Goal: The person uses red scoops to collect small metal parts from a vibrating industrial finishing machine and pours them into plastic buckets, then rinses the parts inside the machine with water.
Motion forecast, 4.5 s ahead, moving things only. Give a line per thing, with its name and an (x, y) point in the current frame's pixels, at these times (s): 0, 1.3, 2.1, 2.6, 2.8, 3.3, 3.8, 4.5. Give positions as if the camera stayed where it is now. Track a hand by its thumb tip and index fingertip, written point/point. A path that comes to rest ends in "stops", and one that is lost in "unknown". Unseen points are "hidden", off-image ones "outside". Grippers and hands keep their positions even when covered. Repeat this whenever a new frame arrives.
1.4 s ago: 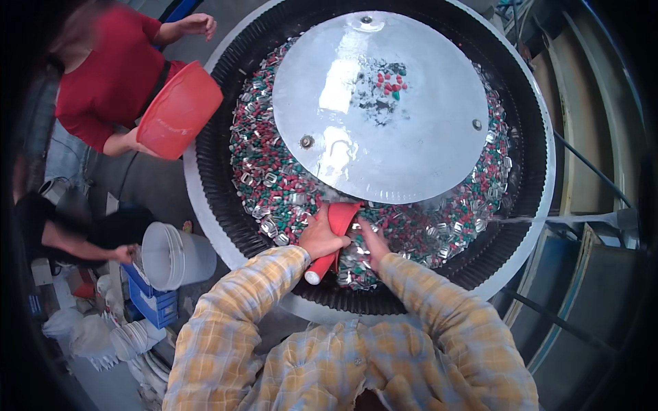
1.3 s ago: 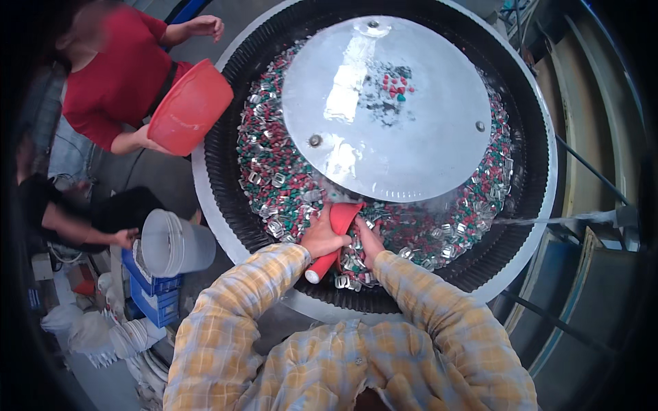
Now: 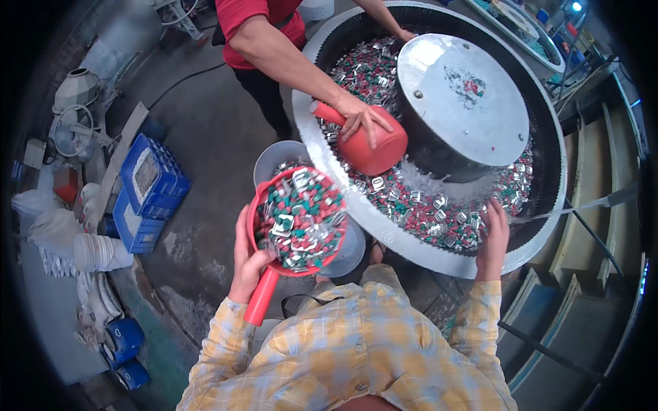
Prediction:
red plastic scoop: (299, 222) (317, 147) (390, 174) (382, 179) (398, 179) (391, 171) (311, 259) (300, 247)
left hand: (270, 255)/(253, 204) (294, 183)/(251, 126) (388, 195)/(378, 152) (381, 183)/(370, 157) (375, 173)/(376, 150) (342, 187)/(352, 169) (270, 292)/(274, 256) (308, 269)/(295, 240)
right hand: (492, 209)/(491, 196) (483, 193)/(494, 193) (431, 203)/(433, 215) (390, 171)/(381, 177) (415, 161)/(410, 164) (517, 196)/(508, 185) (498, 214)/(494, 205) (495, 217)/(498, 209)

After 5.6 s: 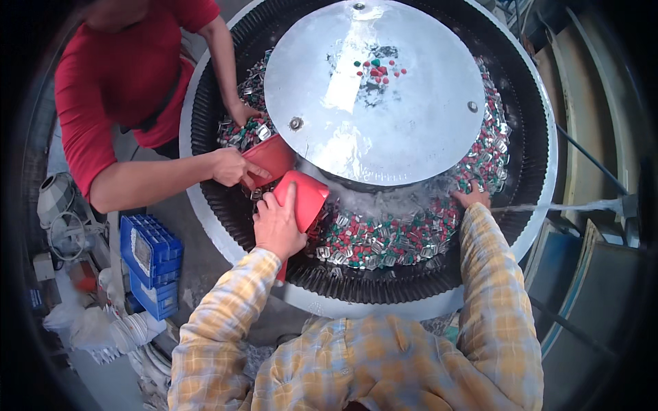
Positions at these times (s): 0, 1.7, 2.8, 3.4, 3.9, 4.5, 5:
red plastic scoop: (302, 200) (290, 243) (265, 289) (224, 297) (200, 257) (303, 197) (321, 206)
left hand: (297, 236)/(291, 185) (249, 275)/(253, 227) (281, 309)/(258, 287) (216, 330)/(186, 298) (194, 295)/(158, 243) (300, 226)/(305, 178) (320, 226)/(306, 184)
right hand: (452, 192)/(473, 179) (442, 212)/(433, 180) (468, 221)/(469, 202) (228, 373)/(205, 353) (353, 294)/(356, 272) (433, 208)/(454, 196) (367, 214)/(377, 217)

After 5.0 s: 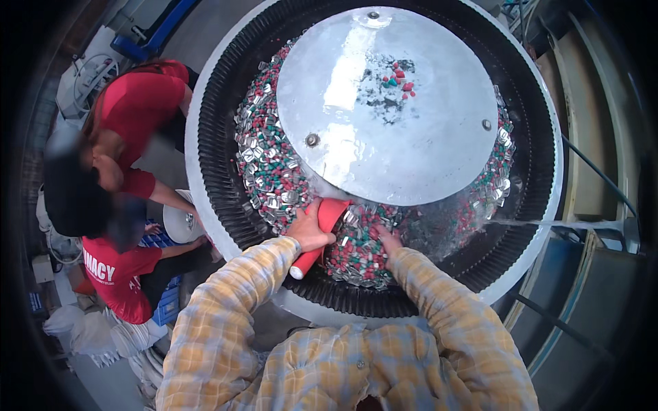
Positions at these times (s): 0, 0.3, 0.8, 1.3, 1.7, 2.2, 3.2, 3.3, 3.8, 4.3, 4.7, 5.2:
red plastic scoop: (330, 219) (321, 221) (320, 244) (291, 293) (252, 332) (268, 301) (362, 274) (364, 271) (373, 278) (295, 303) (247, 318) (257, 206)
white plastic bucket: (301, 316) (301, 316) (301, 316) (301, 316) (301, 316) (301, 316) (331, 267) (338, 262) (311, 282) (253, 308) stops
left hand: (329, 239)/(314, 197) (321, 240)/(303, 201) (294, 262)/(286, 216) (262, 323)/(256, 275) (242, 362)/(218, 323) (285, 317)/(256, 298) (327, 291)/(315, 296) (328, 286)/(319, 288) (284, 292)/(279, 286) (243, 320)/(239, 312) (259, 363)/(245, 335) (264, 235)/(212, 181)
right hand: (374, 225)/(383, 227) (344, 217)/(363, 215) (316, 234)/(339, 197) (431, 271)/(435, 230) (445, 272)/(458, 242) (418, 280)/(437, 251) (373, 291)/(373, 279) (373, 291)/(374, 277) (381, 296)/(382, 282) (313, 309)/(312, 294) (275, 323)/(270, 306) (455, 205)/(466, 191)

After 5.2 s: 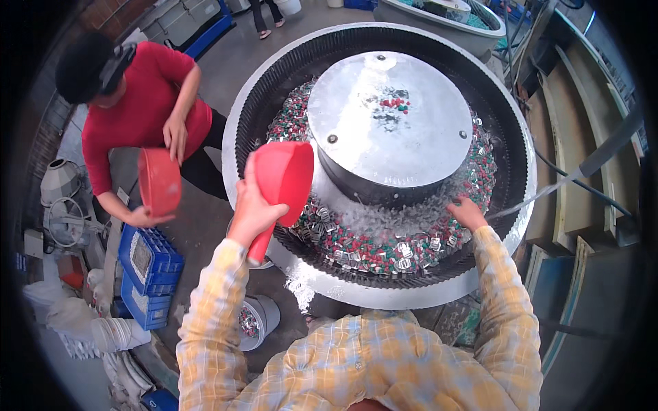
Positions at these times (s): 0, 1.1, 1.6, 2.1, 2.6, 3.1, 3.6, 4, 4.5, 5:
red plastic scoop: (282, 183) (327, 230) (323, 219) (297, 228) (215, 258) (206, 248) (182, 264) (267, 137) (286, 178) (323, 222)
left hand: (283, 209)/(249, 158) (323, 241)/(310, 208) (297, 230)/(301, 197) (266, 263)/(272, 225) (205, 292)/(202, 269) (223, 260)/(195, 244) (175, 289)/(173, 280) (264, 167)/(256, 122) (281, 201)/(285, 162) (323, 237)/(313, 205)
right hand: (443, 206)/(453, 199) (355, 219)/(367, 224) (343, 199)/(352, 186) (416, 197)/(418, 185) (413, 178)/(427, 162) (461, 209)/(476, 194) (447, 227)/(458, 219) (448, 218)/(465, 206) (428, 234)/(443, 231) (373, 235)/(384, 243)

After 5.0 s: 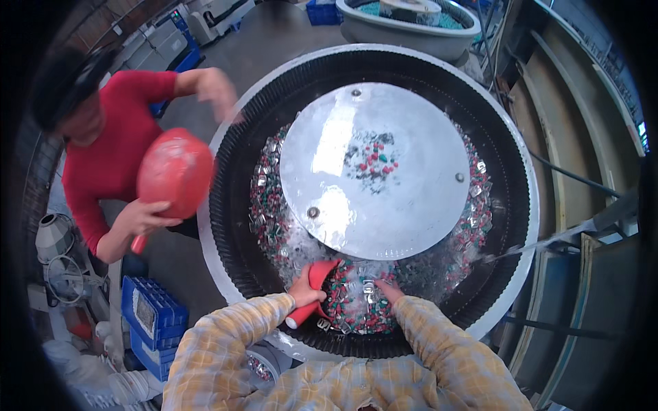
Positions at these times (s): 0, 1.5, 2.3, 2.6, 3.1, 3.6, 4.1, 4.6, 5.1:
red plastic scoop: (322, 279) (268, 304) (210, 317) (208, 313) (163, 319) (256, 230) (294, 257) (328, 286) (344, 305)
small silver metal buckle: hidden (301, 286) (301, 286) (301, 286) (301, 286) (378, 281) hidden hidden hidden
left hand: (324, 297)/(309, 262) (251, 346)/(252, 316) (221, 325)/(193, 324) (226, 327)/(196, 314) (175, 366)/(135, 340) (258, 259)/(241, 213) (288, 283)/(287, 242) (331, 310)/(319, 267) (318, 316)/(316, 282)
right hand: (375, 281)/(388, 283) (426, 270)/(430, 257) (453, 276)/(458, 264) (453, 280)/(461, 269) (416, 227)/(428, 213) (402, 274)/(407, 257) (420, 277)/(441, 268) (352, 288)/(362, 288) (346, 291)/(348, 278)

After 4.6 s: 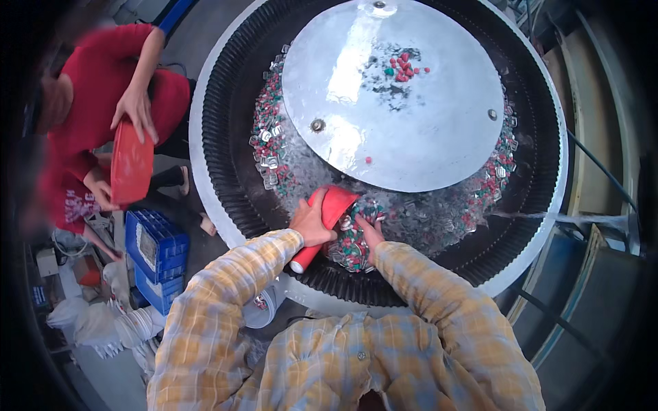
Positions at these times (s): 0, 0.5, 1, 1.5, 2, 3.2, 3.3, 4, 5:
red plastic scoop: (333, 211) (349, 234) (327, 243) (215, 245) (194, 230) (334, 174) (338, 178) (381, 213) (267, 283)
left hand: (334, 238)/(325, 188) (319, 245)/(320, 205) (291, 285)/(289, 237) (220, 264)/(195, 250) (211, 248)/(180, 228) (329, 205)/(337, 160) (334, 207)/(339, 162) (369, 219)/(361, 185) (270, 325)/(251, 291)
right hand: (359, 216)/(368, 217) (354, 219)/(356, 203) (510, 217)/(491, 203) (509, 209)/(497, 197) (495, 219)/(490, 214) (421, 214)/(440, 216) (419, 215)/(438, 215) (373, 206)/(387, 204) (489, 162)/(479, 148)

